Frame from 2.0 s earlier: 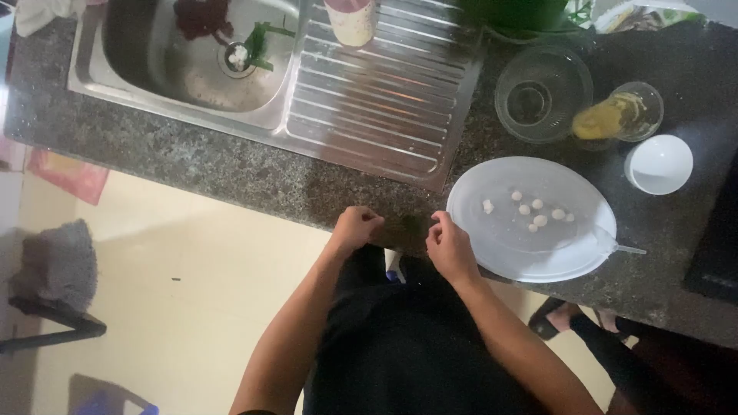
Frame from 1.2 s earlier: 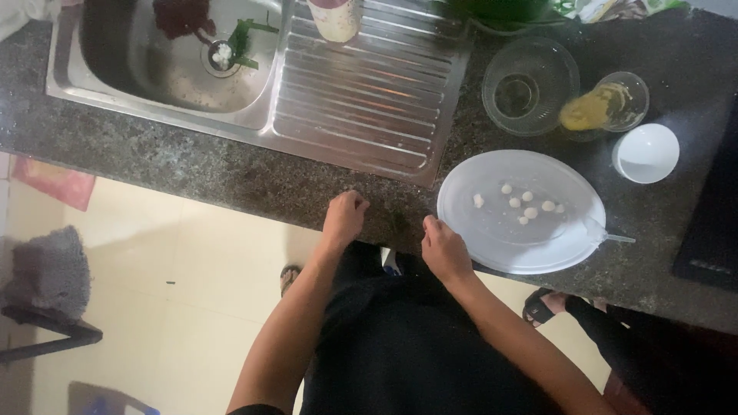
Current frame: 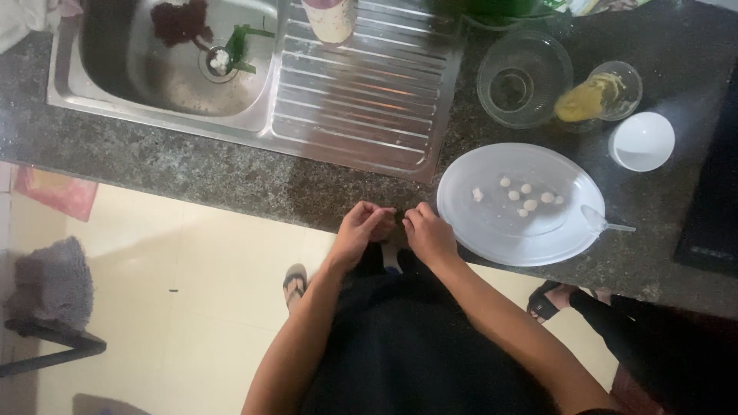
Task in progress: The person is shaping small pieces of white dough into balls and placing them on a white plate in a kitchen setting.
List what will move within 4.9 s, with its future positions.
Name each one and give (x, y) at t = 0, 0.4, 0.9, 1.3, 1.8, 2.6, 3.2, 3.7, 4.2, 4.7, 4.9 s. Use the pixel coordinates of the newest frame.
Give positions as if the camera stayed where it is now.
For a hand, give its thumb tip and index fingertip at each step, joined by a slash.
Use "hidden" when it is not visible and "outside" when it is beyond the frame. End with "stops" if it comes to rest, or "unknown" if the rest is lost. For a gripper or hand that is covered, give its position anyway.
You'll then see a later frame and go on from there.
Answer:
small green banana leaf wrap: (398, 225) (394, 228) (397, 226) (405, 221) (410, 225) (406, 223) (403, 223) (402, 226) (400, 245) (399, 250) (400, 251)
left hand: (384, 210)/(384, 212) (382, 221)/(378, 220) (390, 220)/(387, 219) (395, 224)/(389, 221) (395, 230)/(395, 224) (373, 231)/(359, 193) (400, 227)/(403, 199) (399, 231)/(407, 208) (392, 239)/(400, 229) (395, 254)/(413, 237) (391, 250)/(410, 239)
right hand: (405, 222)/(408, 219) (408, 222)/(412, 225) (408, 223)/(413, 225) (416, 224)/(422, 223) (426, 225)/(423, 223) (411, 228)/(410, 227) (404, 231)/(404, 232) (404, 230)/(403, 236) (412, 233)/(422, 248) (426, 234)/(424, 241) (418, 232)/(416, 238)

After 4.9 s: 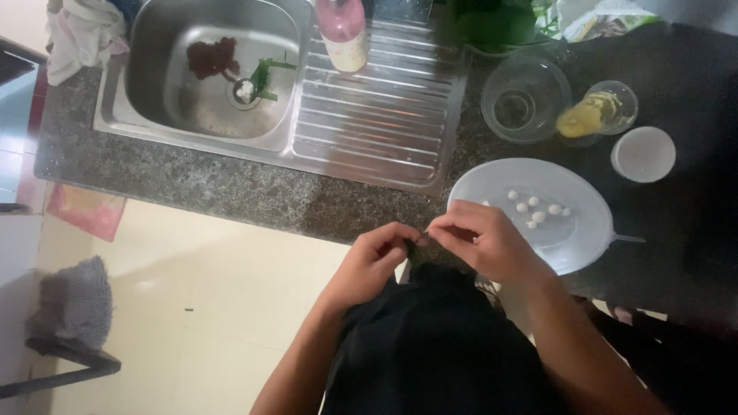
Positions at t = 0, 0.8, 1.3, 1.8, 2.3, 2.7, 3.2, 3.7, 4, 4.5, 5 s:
small green banana leaf wrap: (412, 250) (423, 244) (429, 246) (489, 268) (521, 266) (473, 255) (506, 267) (591, 283) (595, 280) (591, 281) (585, 280)
left hand: (403, 249)/(421, 239) (422, 233)/(425, 227) (430, 232)/(434, 230) (479, 258)/(482, 260) (504, 268)/(502, 252) (458, 253)/(460, 241) (488, 266)/(494, 256) (584, 280)/(584, 266) (592, 282)/(589, 273) (586, 284)/(585, 281) (580, 263)/(580, 266)
right hand: (428, 229)/(426, 235) (434, 222)/(429, 222) (460, 220)/(456, 212) (500, 267)/(490, 245) (547, 264)/(542, 277) (491, 250)/(489, 260) (519, 255)/(520, 262) (605, 270)/(595, 267) (621, 272)/(608, 267) (616, 270)/(602, 261) (604, 269)/(593, 263)

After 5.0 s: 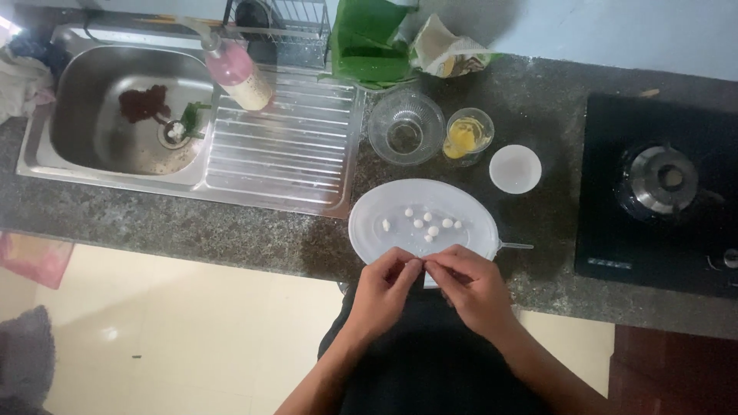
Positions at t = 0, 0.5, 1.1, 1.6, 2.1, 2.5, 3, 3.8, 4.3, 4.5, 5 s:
small green banana leaf wrap: (420, 279) (413, 262) (413, 260) (420, 268) (433, 271) (425, 272) (419, 279) stops
left hand: (417, 264)/(421, 267) (411, 257)/(402, 264) (417, 264)/(402, 266) (411, 268)/(408, 256) (414, 275)/(411, 265) (407, 274)/(408, 275) (411, 288)/(406, 286) (417, 282)/(421, 275) (409, 270)/(412, 266) (410, 273)/(415, 266) (417, 280)/(419, 279)
right hand: (429, 267)/(421, 263) (417, 267)/(409, 264) (418, 271)/(407, 269) (425, 266)/(418, 268) (440, 260)/(439, 270) (435, 264)/(429, 272) (422, 274)/(415, 283) (421, 279)/(412, 286) (419, 273)/(409, 279) stops

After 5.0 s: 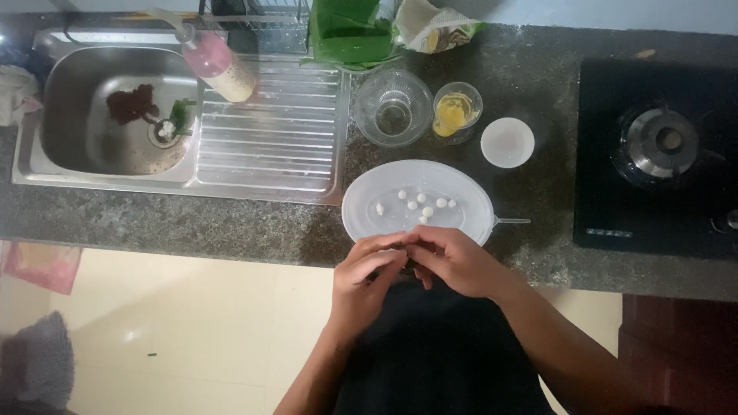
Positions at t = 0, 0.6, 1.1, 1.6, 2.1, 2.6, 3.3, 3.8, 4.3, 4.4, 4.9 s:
small green banana leaf wrap: (408, 261) (406, 257) (410, 258) (406, 253) (402, 253) (403, 258) (402, 250) (397, 243) stops
left hand: (404, 259)/(406, 257) (399, 248)/(394, 247) (405, 255)/(405, 244) (396, 251)/(400, 249) (395, 257)/(401, 262) (394, 255)/(402, 258) (396, 254)/(401, 258) (394, 249)/(399, 251) (392, 249)/(390, 252) (391, 249)/(389, 252) (381, 248)/(379, 251)
right hand: (408, 248)/(399, 257) (408, 253)/(401, 257) (410, 247)/(403, 254) (409, 252)/(402, 252) (408, 255)/(407, 250) (411, 264)/(401, 260) (413, 259)/(405, 256) (406, 258)/(398, 251) stops

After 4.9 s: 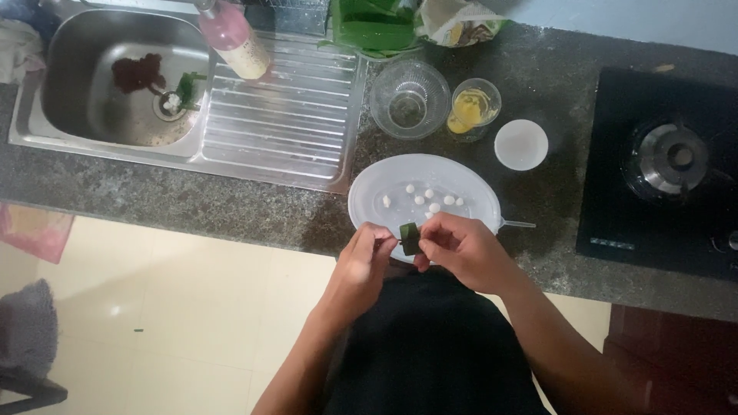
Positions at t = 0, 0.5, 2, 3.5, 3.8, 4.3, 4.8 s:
right hand: (417, 250)/(412, 250) (420, 246)/(414, 246) (418, 245)/(416, 245) (418, 247)/(415, 246) (419, 243)/(418, 244) (423, 236)/(424, 239) (420, 235)/(419, 236)

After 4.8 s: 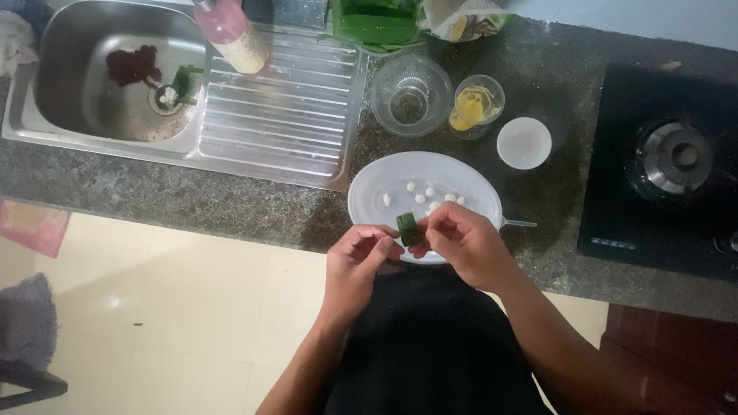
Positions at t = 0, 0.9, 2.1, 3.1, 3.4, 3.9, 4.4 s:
small green banana leaf wrap: (407, 229) (401, 232) (404, 242) (396, 241) (405, 244) (474, 252) (548, 294)
left hand: (390, 241)/(390, 240) (383, 238)/(380, 240) (382, 248)/(379, 249) (394, 256)/(392, 228) (405, 253)/(400, 231) (475, 261)/(467, 250) (549, 303)/(563, 289)
right hand: (422, 238)/(420, 239) (424, 234)/(423, 237) (430, 245)/(427, 249) (420, 257)/(415, 247) (430, 255)/(426, 235) (488, 259)/(478, 257) (557, 293)/(545, 295)

